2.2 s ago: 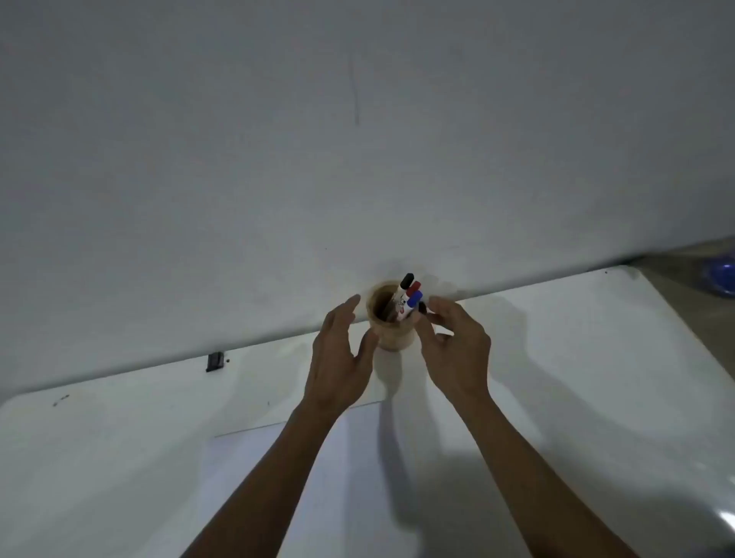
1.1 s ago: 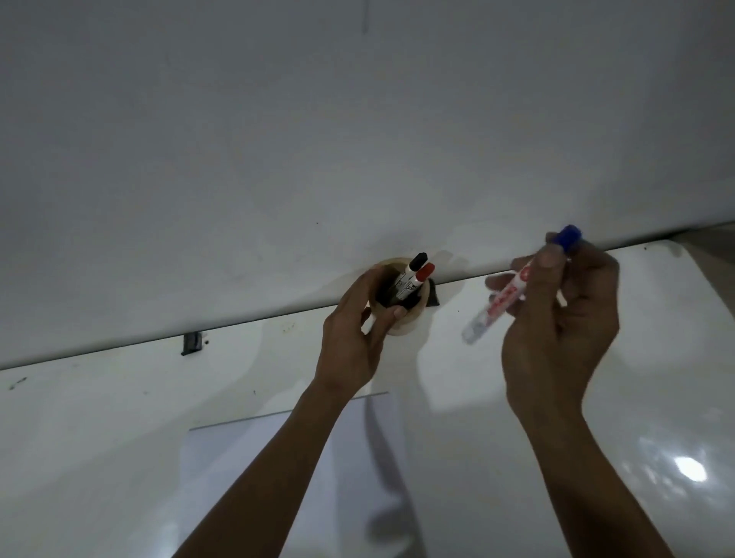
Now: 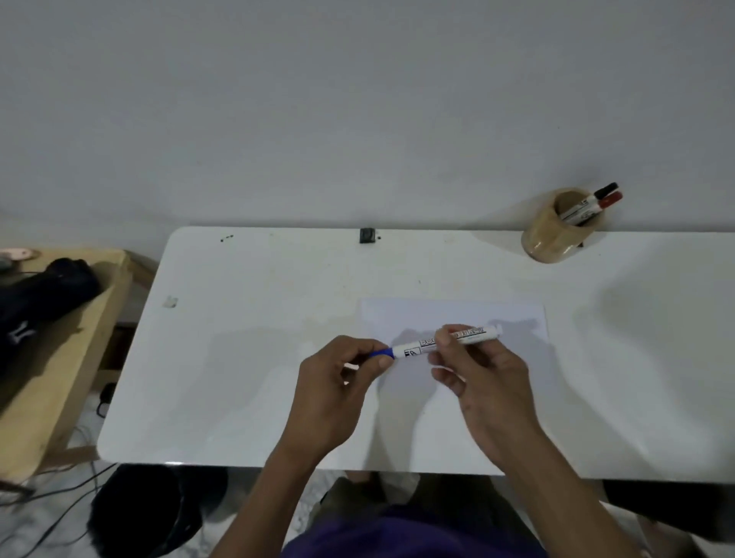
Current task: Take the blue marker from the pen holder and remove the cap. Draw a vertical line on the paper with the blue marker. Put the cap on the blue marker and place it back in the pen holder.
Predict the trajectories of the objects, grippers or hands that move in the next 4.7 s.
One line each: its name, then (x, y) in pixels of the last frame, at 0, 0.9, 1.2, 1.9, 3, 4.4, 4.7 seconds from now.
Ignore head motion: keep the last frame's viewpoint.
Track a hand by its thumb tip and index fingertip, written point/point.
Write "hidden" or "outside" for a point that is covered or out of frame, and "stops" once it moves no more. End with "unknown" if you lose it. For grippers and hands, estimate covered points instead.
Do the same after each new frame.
blue marker: (438, 343) (455, 329) (447, 324) (409, 303) (410, 305) (414, 325) (422, 338)
blue marker cap: (381, 353) (325, 293) (327, 292) (327, 292) (327, 292) (341, 312) (354, 329)
left hand: (381, 358)/(389, 354) (323, 294)/(318, 298) (328, 299)/(304, 285) (369, 373)/(363, 337) (370, 371)/(362, 335) (332, 314)/(354, 314) (350, 329)/(369, 326)
right hand: (444, 341)/(442, 333) (442, 322)/(440, 327) (417, 320)/(432, 319) (384, 300)/(391, 301) (383, 304)/(389, 304) (395, 313)/(396, 318) (401, 327)/(400, 330)

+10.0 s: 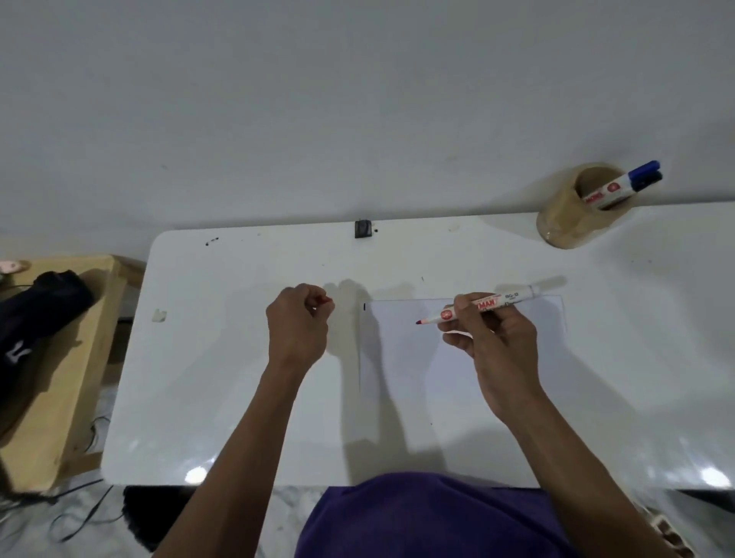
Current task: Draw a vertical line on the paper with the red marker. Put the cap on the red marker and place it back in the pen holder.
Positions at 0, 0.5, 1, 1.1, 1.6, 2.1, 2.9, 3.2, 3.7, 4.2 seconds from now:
red marker: (478, 306) (456, 317) (416, 304) (416, 305) (412, 307) (415, 308) (430, 285) (437, 297) (429, 335) (436, 411)
red marker cap: (325, 300) (327, 299) (327, 299) (327, 299) (327, 299) (327, 299) (327, 299) (329, 306) (344, 329) (356, 418)
left hand: (327, 302)/(324, 298) (329, 298)/(311, 285) (372, 372)/(360, 337) (373, 371)/(360, 336) (368, 372)/(356, 337) (372, 370)/(358, 334) (340, 320)/(322, 299) (329, 306)/(327, 305) (335, 333)/(351, 329) (352, 427)/(370, 409)
right hand: (461, 302)/(456, 303) (423, 313)/(436, 311) (388, 302)/(398, 305) (388, 302)/(397, 305) (383, 303)/(394, 306) (385, 307)/(396, 309) (398, 289)/(412, 280) (413, 303)/(423, 288) (414, 333)/(412, 332) (417, 427)/(415, 414)

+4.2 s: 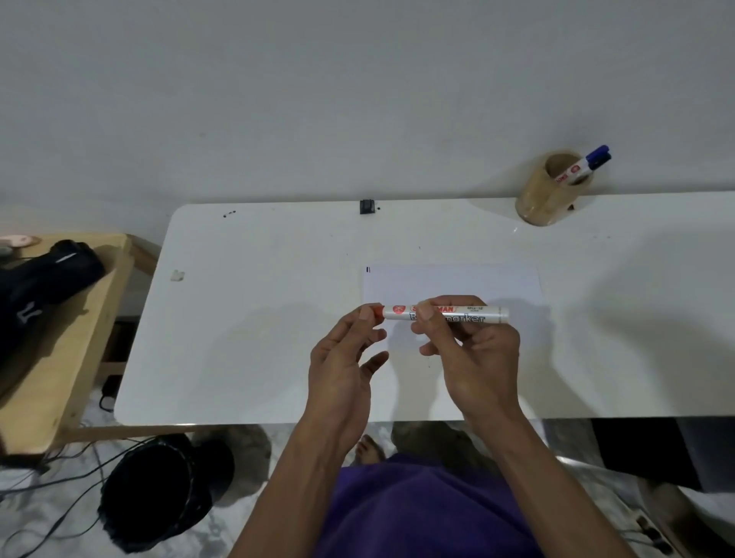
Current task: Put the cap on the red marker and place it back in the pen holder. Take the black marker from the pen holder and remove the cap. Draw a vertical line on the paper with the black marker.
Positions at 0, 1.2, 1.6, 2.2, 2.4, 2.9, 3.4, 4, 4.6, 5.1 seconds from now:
red marker: (440, 313) (655, 162) (610, 135) (572, 168) stops
red marker cap: (376, 312) (702, 128) (649, 108) (595, 151) stops
black marker: (582, 174) (582, 174) (582, 174) (582, 174) (583, 175) (647, 129) (536, 270) (457, 315) (456, 255) (437, 269)
black marker cap: (601, 161) (601, 161) (601, 161) (601, 161) (607, 160) (691, 164) (480, 264) (396, 335) (340, 272) (333, 263)
left hand: (373, 315)/(386, 309) (582, 187)/(552, 173) (597, 179)/(567, 148) (589, 178)/(568, 147) (587, 179)/(566, 148) (564, 193)/(533, 164) (451, 301)/(456, 267) (402, 343)/(399, 328) (340, 275)/(337, 273) (333, 268)/(335, 264)
right hand: (428, 305)/(425, 305) (656, 162)/(730, 105) (619, 128)/(659, 96) (589, 152)/(616, 145) (596, 149)/(616, 150) (699, 156)/(709, 156) (497, 271)/(501, 267) (428, 316)/(422, 319) (429, 257)/(427, 257) (407, 265)/(413, 261)

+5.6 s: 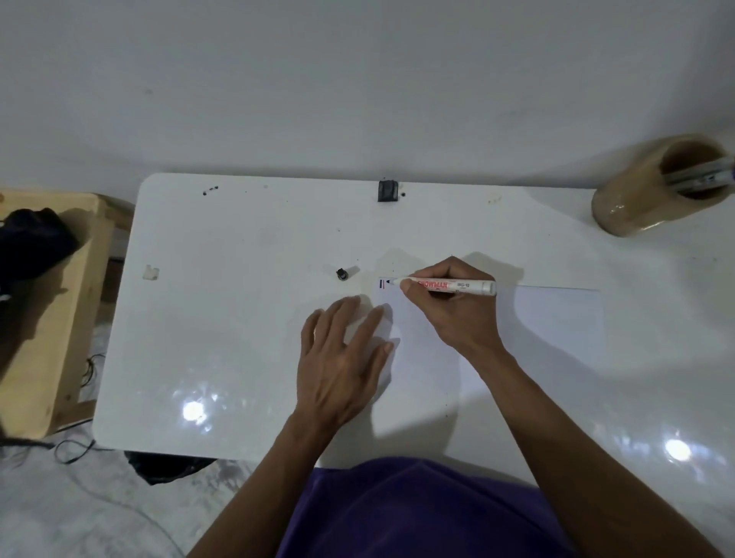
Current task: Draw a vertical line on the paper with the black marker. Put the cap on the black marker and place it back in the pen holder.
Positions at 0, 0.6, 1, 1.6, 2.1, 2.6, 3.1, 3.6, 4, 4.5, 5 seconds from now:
black marker: (443, 285) (440, 283) (441, 286) (440, 287) (466, 272) (468, 300) (443, 405) (454, 462) (516, 431) outside outside
black marker cap: (341, 274) (341, 274) (341, 274) (341, 274) (341, 274) (346, 288) (353, 385) (365, 430) (471, 385) outside outside
left hand: (383, 343)/(373, 311) (384, 344)/(374, 311) (385, 344)/(373, 310) (386, 345)/(374, 311) (350, 277)/(328, 256) (335, 285)/(348, 289) (341, 385)/(364, 379) (353, 438)/(377, 432) (461, 388)/(473, 398) (710, 267)/(677, 246) (732, 195)/(689, 135)
right hand: (407, 283)/(417, 286) (405, 280)/(415, 282) (405, 282)/(417, 287) (404, 286)/(416, 290) (433, 279)/(443, 266) (455, 290)/(455, 292) (420, 410)/(421, 395) (426, 457)/(439, 424) (477, 407)/(495, 395) outside outside

